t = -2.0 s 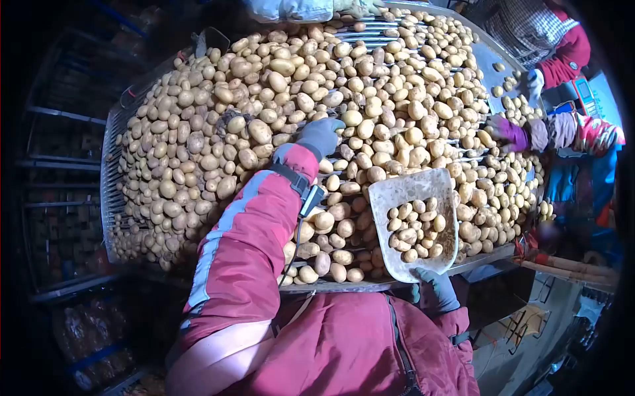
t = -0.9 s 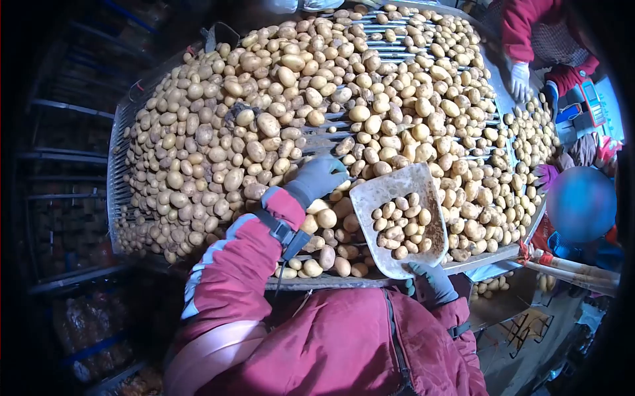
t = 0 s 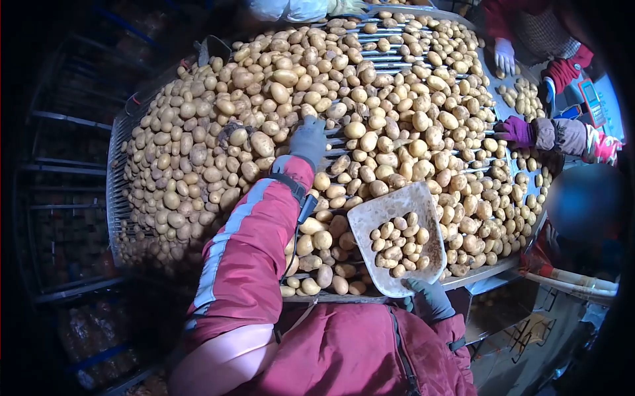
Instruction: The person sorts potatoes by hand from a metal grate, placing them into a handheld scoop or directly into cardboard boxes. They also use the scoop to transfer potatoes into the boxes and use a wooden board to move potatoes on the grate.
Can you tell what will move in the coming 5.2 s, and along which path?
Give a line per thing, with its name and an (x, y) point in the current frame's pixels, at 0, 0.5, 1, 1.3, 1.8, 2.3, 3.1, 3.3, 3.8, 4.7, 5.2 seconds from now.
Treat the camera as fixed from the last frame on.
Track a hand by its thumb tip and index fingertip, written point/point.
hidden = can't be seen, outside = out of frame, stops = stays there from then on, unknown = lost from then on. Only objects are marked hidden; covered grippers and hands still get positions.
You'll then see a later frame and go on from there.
white plastic scoop: (398, 239) (397, 238) (397, 238) (398, 238) (399, 238) (398, 237) (445, 231) (448, 227) (426, 215) (411, 229) (390, 238)
bunch of small potatoes: (400, 245) (400, 245) (400, 244) (401, 244) (402, 243) (402, 243) (444, 236) (447, 232) (426, 220) (412, 235) (392, 243)
left hand: (320, 136)/(321, 130) (324, 134)/(321, 127) (346, 143)/(345, 130) (333, 149)/(335, 141) (333, 146)/(329, 140) (354, 158)/(355, 154) (361, 184)/(357, 169) (366, 209)/(365, 192) (302, 205)/(285, 188) (318, 159)/(322, 148) (328, 189)/(326, 174)
right hand: (412, 279)/(407, 269) (412, 281)/(406, 274) (410, 282)/(405, 278) (413, 280)/(406, 277) (413, 279)/(406, 279) (409, 285)/(405, 278) (443, 274)/(436, 276) (444, 271)/(439, 269) (428, 260)/(422, 263) (415, 276)/(411, 274) (402, 283)/(401, 276)

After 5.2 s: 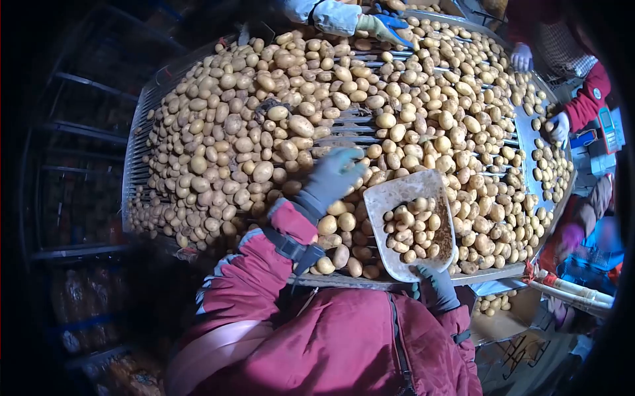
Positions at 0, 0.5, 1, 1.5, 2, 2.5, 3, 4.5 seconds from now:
white plastic scoop: (410, 224) (411, 224) (411, 224) (418, 223) (449, 253) (479, 338) (499, 366) (479, 388)
bunch of small potatoes: (412, 229) (412, 231) (413, 230) (419, 230) (447, 261) (473, 341) (498, 368) hidden
blemished oblong potato: hidden hidden hidden (372, 168) (405, 211) (433, 254) (453, 286) (484, 321)
left hand: (358, 170)/(358, 156) (333, 147)/(331, 144) (333, 151)/(339, 150) (378, 157)/(387, 160) (410, 245)/(404, 242) (463, 279)/(463, 280) (467, 288)/(461, 289) (487, 331)/(491, 314)
right hand: (417, 269)/(416, 263) (417, 270)/(417, 260) (418, 267)/(415, 264) (417, 268)/(411, 270) (429, 301)/(429, 291) (449, 357)/(444, 352) (475, 366)/(478, 365) outside

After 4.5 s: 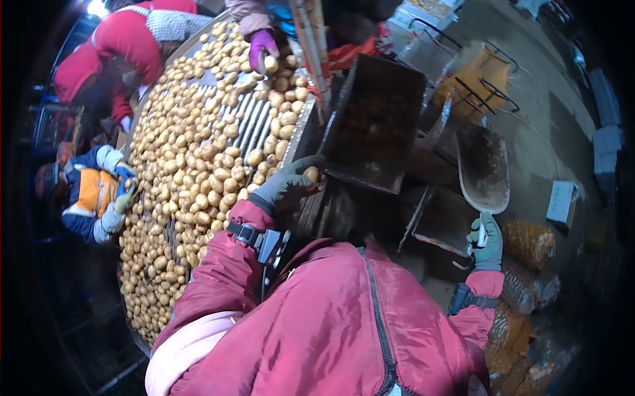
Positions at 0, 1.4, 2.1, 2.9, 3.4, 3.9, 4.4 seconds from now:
white plastic scoop: (483, 168) (482, 226) (242, 190) (206, 165) (190, 139) (175, 166) (162, 184)
left hand: (314, 179)/(323, 159) (428, 201)/(431, 187) (198, 253)/(186, 249) (210, 198)/(192, 197) (217, 174)/(207, 165) (202, 223)/(188, 221) (208, 257)/(194, 264)
right hand: (488, 214)/(481, 220) (475, 279)/(468, 287) (301, 209)/(306, 213) (245, 202)/(249, 202) (235, 177)/(236, 178) (224, 189)/(230, 192) (209, 195)/(217, 208)

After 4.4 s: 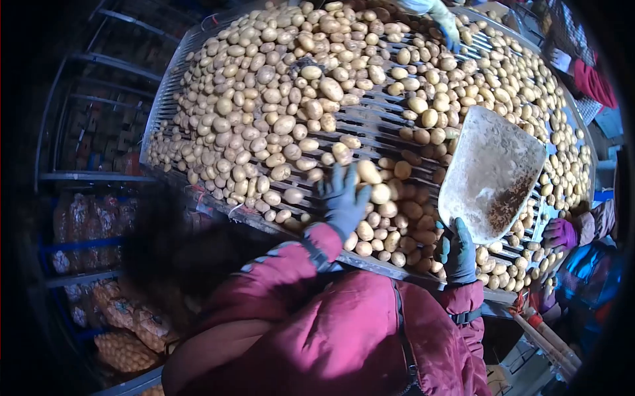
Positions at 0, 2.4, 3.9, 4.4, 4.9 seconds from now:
white plastic scoop: (491, 175) (217, 163) (221, 176) stops
pale spotted potato: hidden hidden (365, 112) (374, 147) (299, 92)
left hand: (368, 190)/(353, 164) (290, 204)/(284, 193) (369, 120)/(365, 100) (377, 157)/(370, 138) (309, 104)/(296, 87)
right hand: (459, 221)/(440, 224) (259, 198)/(259, 187) (394, 256)/(388, 251) (260, 239)/(247, 223) (241, 394)/(191, 356)

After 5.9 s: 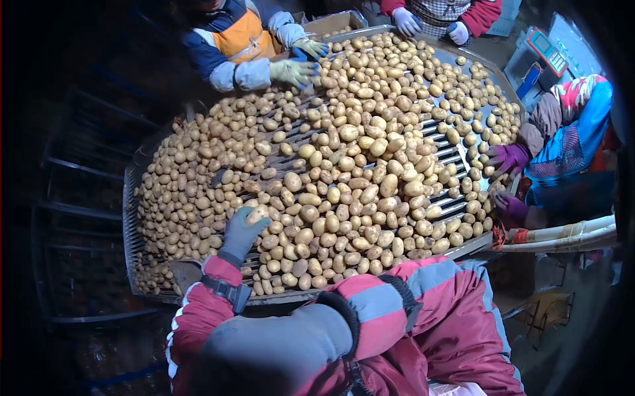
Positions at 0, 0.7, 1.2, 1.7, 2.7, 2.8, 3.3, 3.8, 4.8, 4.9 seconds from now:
pale spotted potato: (257, 215) (303, 197) (301, 195) (306, 197) (300, 196) (300, 195) (296, 189) (293, 183) stops
handful of long potatoes: hidden hidden hidden hidden (378, 191) (384, 208) (389, 301) (407, 349) (410, 347) (417, 347)
left hand: (267, 222)/(255, 211) (311, 202)/(299, 192) (310, 196)/(294, 186) (315, 200)/(302, 190) (309, 197)/(296, 186) (309, 197)/(298, 186) (304, 189)/(294, 179) (305, 186)/(295, 174) stops
right hand: outside (370, 152)/(377, 137) (367, 166)/(373, 164) (332, 159)/(336, 152) (384, 182)/(377, 179) (393, 199)/(385, 193) (396, 302)/(393, 279) (411, 351)/(421, 338) (418, 347)/(422, 339) (429, 348)/(432, 342)

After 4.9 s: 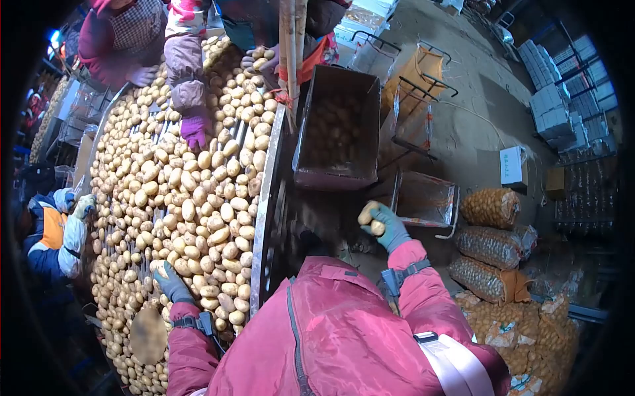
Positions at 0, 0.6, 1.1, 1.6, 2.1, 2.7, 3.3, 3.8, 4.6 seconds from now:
large oval potato: hidden hidden hidden (214, 221) (222, 218) (254, 229) hidden hidden hidden
large pale potato: hidden hidden hidden hidden (159, 256) (270, 214) hidden hidden hidden
left hand: (165, 261)/(154, 266) (174, 266)/(167, 267) (169, 262)/(167, 257) (198, 250)/(180, 248) (171, 250)/(156, 247) (241, 249)/(226, 234) (183, 255)/(170, 250) (227, 230)/(211, 219) (185, 199)/(168, 192)
right hand: (378, 206)/(373, 201) (325, 163)/(317, 165) (193, 242)/(196, 247) (199, 209)/(202, 227) (214, 213)/(214, 223) (262, 208)/(241, 219) (410, 114)/(399, 116) (182, 186)/(183, 168) (226, 168)/(221, 175)

